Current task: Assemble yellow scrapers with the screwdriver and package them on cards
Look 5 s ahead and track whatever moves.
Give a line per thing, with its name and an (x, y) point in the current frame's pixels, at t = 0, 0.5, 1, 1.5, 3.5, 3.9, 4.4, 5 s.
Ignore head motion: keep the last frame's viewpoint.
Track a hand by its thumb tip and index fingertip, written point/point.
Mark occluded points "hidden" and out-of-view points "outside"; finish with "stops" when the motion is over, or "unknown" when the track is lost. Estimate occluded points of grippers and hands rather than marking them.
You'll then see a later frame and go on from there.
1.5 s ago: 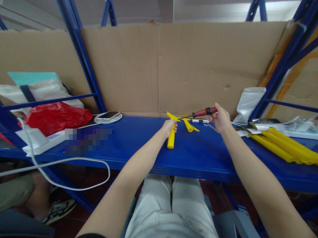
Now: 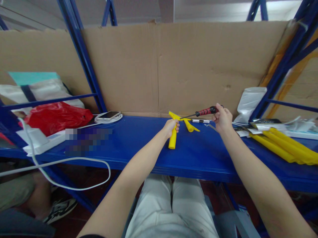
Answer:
red and black screwdriver: (202, 112) (203, 118) (191, 124) (180, 133) stops
right hand: (216, 101)/(222, 111) (212, 104)/(219, 112) (198, 112)/(205, 116) (188, 135)/(192, 133) (208, 129)/(206, 125) (208, 128)/(206, 123) (207, 129)/(204, 126) (207, 129)/(206, 131)

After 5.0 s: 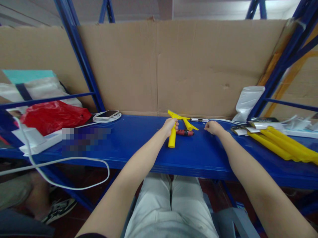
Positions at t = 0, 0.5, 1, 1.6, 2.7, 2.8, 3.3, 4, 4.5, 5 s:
yellow T-shaped scraper handle: (173, 130) (174, 129) (177, 130) (181, 125) (183, 122) (183, 122) (185, 121) (181, 122) (175, 124) (177, 124)
left hand: (178, 121)/(177, 119) (179, 120)/(178, 118) (183, 125)/(184, 115) (183, 126)/(189, 117) (183, 126)/(189, 117) (182, 126)/(189, 118) (181, 129)/(191, 119) (179, 128)/(188, 118) (176, 125)/(181, 114) (176, 126)/(183, 114)
right hand: (205, 128)/(205, 130) (204, 130)/(206, 131) (204, 130)/(205, 131) (191, 116)/(193, 119) (190, 119)/(190, 121) (190, 119)/(190, 122) (191, 118)/(193, 121) (199, 116)/(196, 119) (209, 126)/(206, 121) (208, 126)/(204, 125)

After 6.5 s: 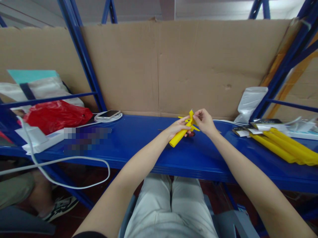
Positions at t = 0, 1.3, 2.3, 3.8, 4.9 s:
yellow T-shaped scraper handle: (182, 132) (176, 128) stops
red and black screwdriver: (187, 134) (181, 132) (198, 112) stops
left hand: (191, 129)/(192, 115) (179, 123)/(176, 115) (177, 124)/(172, 115) (179, 124)/(177, 114) (177, 124)/(175, 114)
right hand: (192, 115)/(196, 115) (185, 133)/(187, 134) (211, 103)/(212, 106) (214, 103)/(214, 104) (211, 105)/(212, 108)

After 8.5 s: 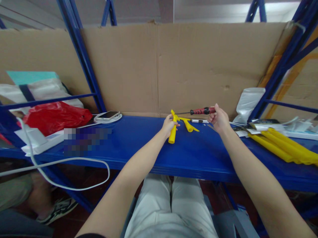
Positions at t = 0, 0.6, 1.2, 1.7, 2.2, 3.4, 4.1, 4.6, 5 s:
right hand: (214, 100)/(213, 108) (214, 100)/(215, 109) (215, 101)/(211, 107) (214, 102)/(215, 109) (214, 102)/(213, 110) (209, 103)/(214, 111) (208, 110)/(211, 115) (205, 108)/(208, 114) (213, 102)/(218, 110)

